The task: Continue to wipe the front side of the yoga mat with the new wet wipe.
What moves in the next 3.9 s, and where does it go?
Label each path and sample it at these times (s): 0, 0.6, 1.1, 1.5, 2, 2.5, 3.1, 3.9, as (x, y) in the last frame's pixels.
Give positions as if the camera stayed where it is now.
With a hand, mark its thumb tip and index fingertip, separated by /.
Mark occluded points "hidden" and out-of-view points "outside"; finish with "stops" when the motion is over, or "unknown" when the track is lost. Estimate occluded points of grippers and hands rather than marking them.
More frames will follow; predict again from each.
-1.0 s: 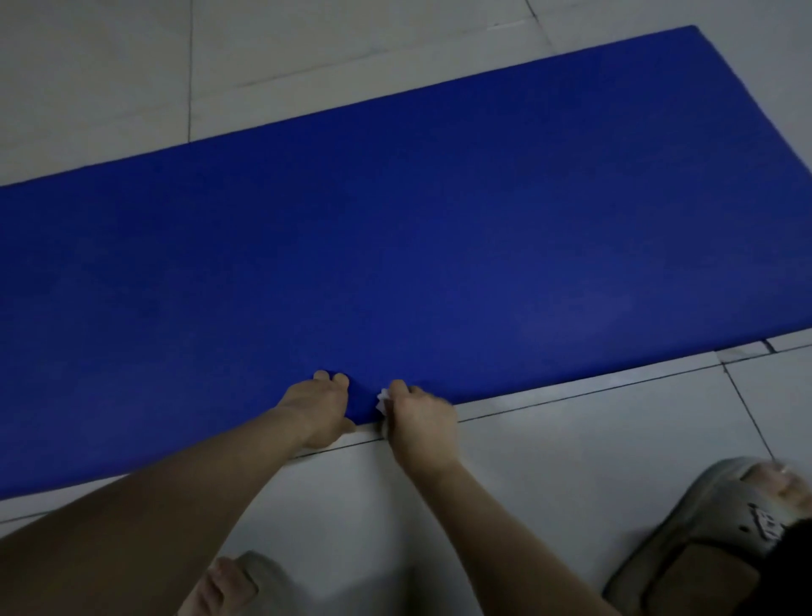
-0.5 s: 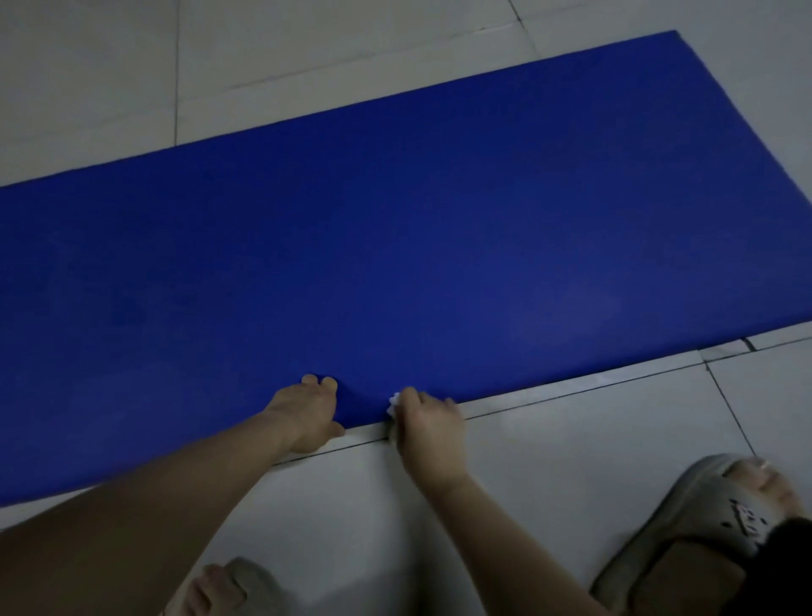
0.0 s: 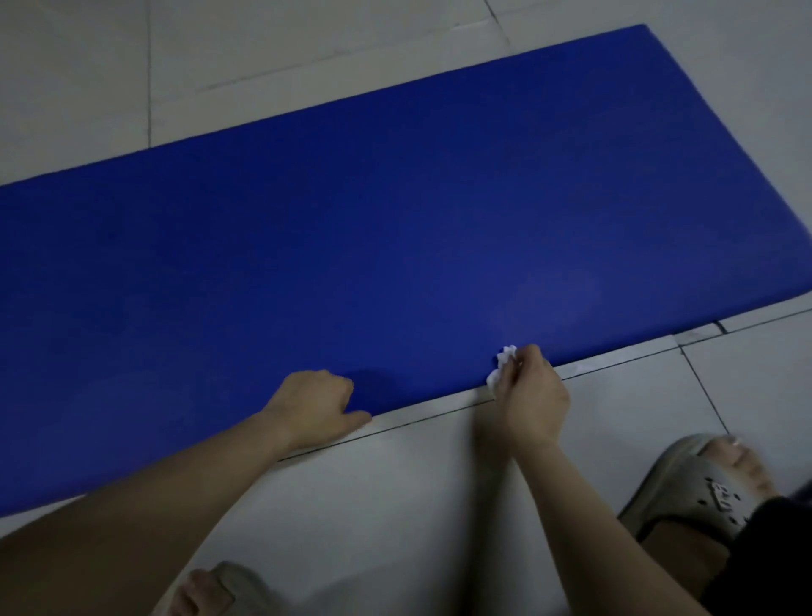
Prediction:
blue yoga mat: (345, 248) (329, 252) (326, 248) (328, 245) (327, 247) (329, 247) (328, 249) (316, 255)
white wet wipe: (502, 363) (357, 402) (491, 372) (358, 392) (374, 391) (512, 371) (527, 369) (498, 368)
left hand: (368, 411)/(334, 408) (249, 440)/(232, 440) (353, 404)/(329, 382) (351, 403)/(327, 384) (355, 403)/(326, 382) (354, 401)/(331, 377) (346, 418)/(329, 392) (264, 420)/(276, 418)
right hand: (509, 353)/(514, 366) (359, 397)/(370, 400) (494, 366)/(502, 378) (367, 408)/(372, 404) (378, 394)/(386, 400) (515, 365)/(521, 377) (534, 366)/(542, 380) (505, 357)/(502, 371)

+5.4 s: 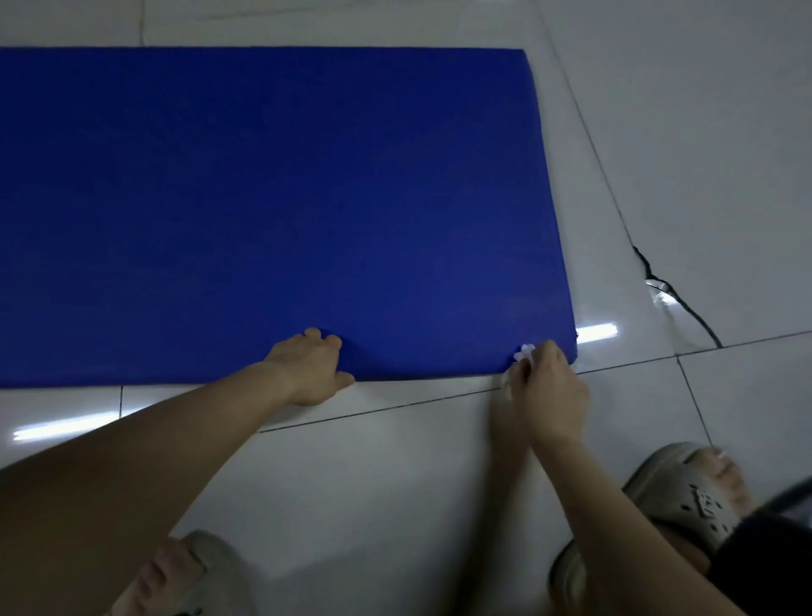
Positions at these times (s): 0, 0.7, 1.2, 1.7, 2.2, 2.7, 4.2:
white wet wipe: (524, 357) (556, 342) (441, 353) (486, 348) (439, 352) (463, 352) hidden
right hand: (526, 357)/(535, 367) (562, 340)/(570, 354) (441, 351)/(451, 365) (491, 341)/(495, 352) (440, 349)/(450, 354) (460, 347)/(465, 358) unknown

